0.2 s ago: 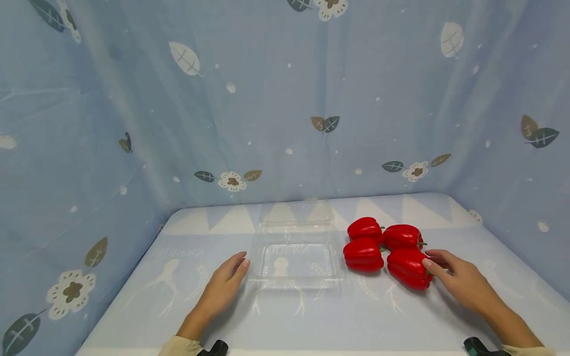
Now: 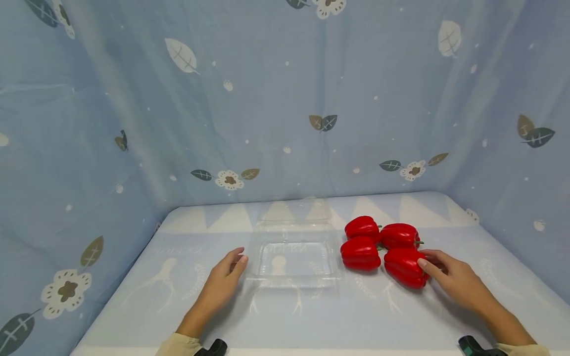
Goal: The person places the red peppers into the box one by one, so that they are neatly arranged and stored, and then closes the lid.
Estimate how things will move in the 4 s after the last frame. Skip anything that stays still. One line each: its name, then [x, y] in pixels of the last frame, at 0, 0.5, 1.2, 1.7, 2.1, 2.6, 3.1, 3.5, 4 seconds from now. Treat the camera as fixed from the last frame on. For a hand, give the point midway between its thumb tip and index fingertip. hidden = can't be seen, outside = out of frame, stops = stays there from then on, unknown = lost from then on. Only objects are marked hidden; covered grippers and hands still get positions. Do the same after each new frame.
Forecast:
red bell pepper: [405, 267] [405, 267] [405, 267] [406, 263] [406, 262] [414, 252] [400, 236] [383, 228] [371, 219]
right hand: [419, 259] [416, 260] [411, 260] [408, 265] [410, 262] [419, 248] [406, 229] [392, 225] [379, 214]

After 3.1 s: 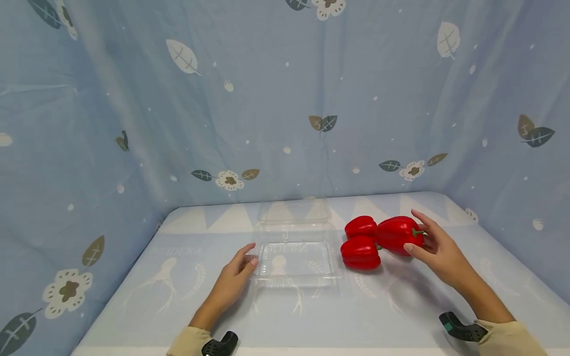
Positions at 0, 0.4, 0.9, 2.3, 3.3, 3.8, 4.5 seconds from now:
red bell pepper: [400, 235] [383, 227] [371, 218] [352, 218] [336, 229] [321, 227] [310, 228]
right hand: [406, 228] [392, 224] [379, 214] [356, 210] [335, 217] [319, 216] [305, 219]

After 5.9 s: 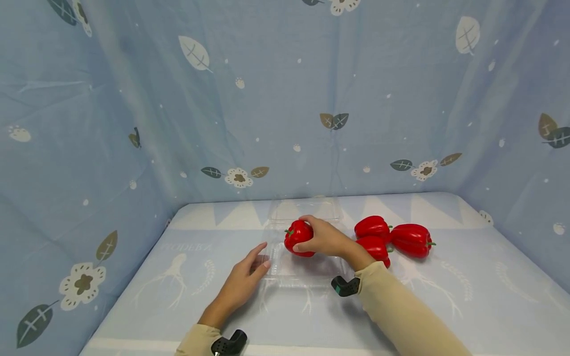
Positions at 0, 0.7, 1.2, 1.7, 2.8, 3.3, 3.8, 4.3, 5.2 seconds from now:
red bell pepper: [300, 238] [296, 241] [293, 241] stops
right hand: [294, 234] [290, 236] [285, 237] [279, 237] [286, 238] [287, 238] [292, 236] [302, 236] [345, 236]

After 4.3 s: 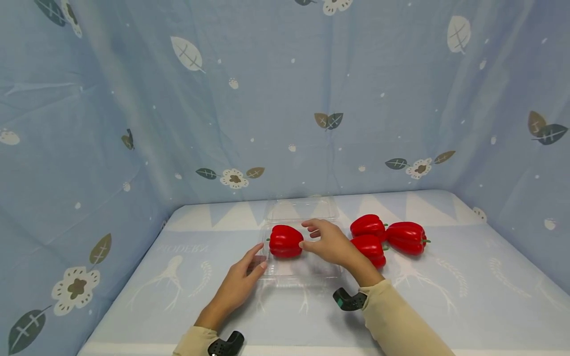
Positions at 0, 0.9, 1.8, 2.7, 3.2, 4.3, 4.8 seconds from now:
right hand: [298, 236] [340, 235] [374, 232] [377, 244] [375, 248] [371, 252] [373, 247]

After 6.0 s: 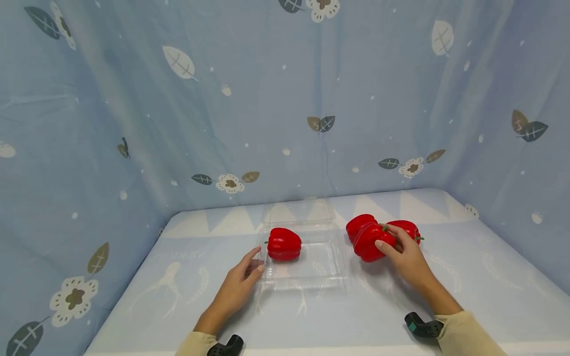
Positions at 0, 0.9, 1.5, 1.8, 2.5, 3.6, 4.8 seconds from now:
red bell pepper: [374, 242] [376, 245] [375, 243] [374, 243] [371, 243] [361, 238] [334, 227]
right hand: [379, 234] [378, 234] [378, 232] [376, 231] [371, 233] [366, 231] [333, 220]

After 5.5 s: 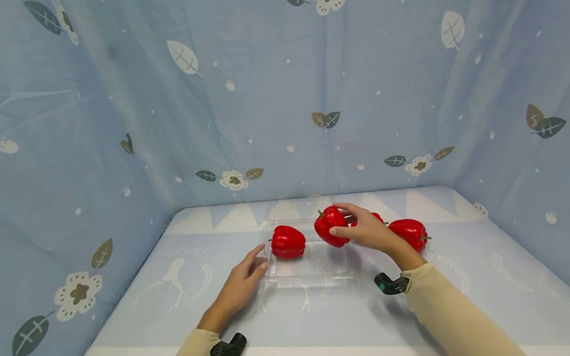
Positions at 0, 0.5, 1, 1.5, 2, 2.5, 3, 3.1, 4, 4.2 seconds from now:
red bell pepper: [332, 226] [328, 227] [324, 229] [322, 231] [322, 236] stops
right hand: [330, 219] [325, 219] [318, 224] [314, 228] [313, 234] [311, 237] [311, 238] [312, 237] [323, 229] [335, 226]

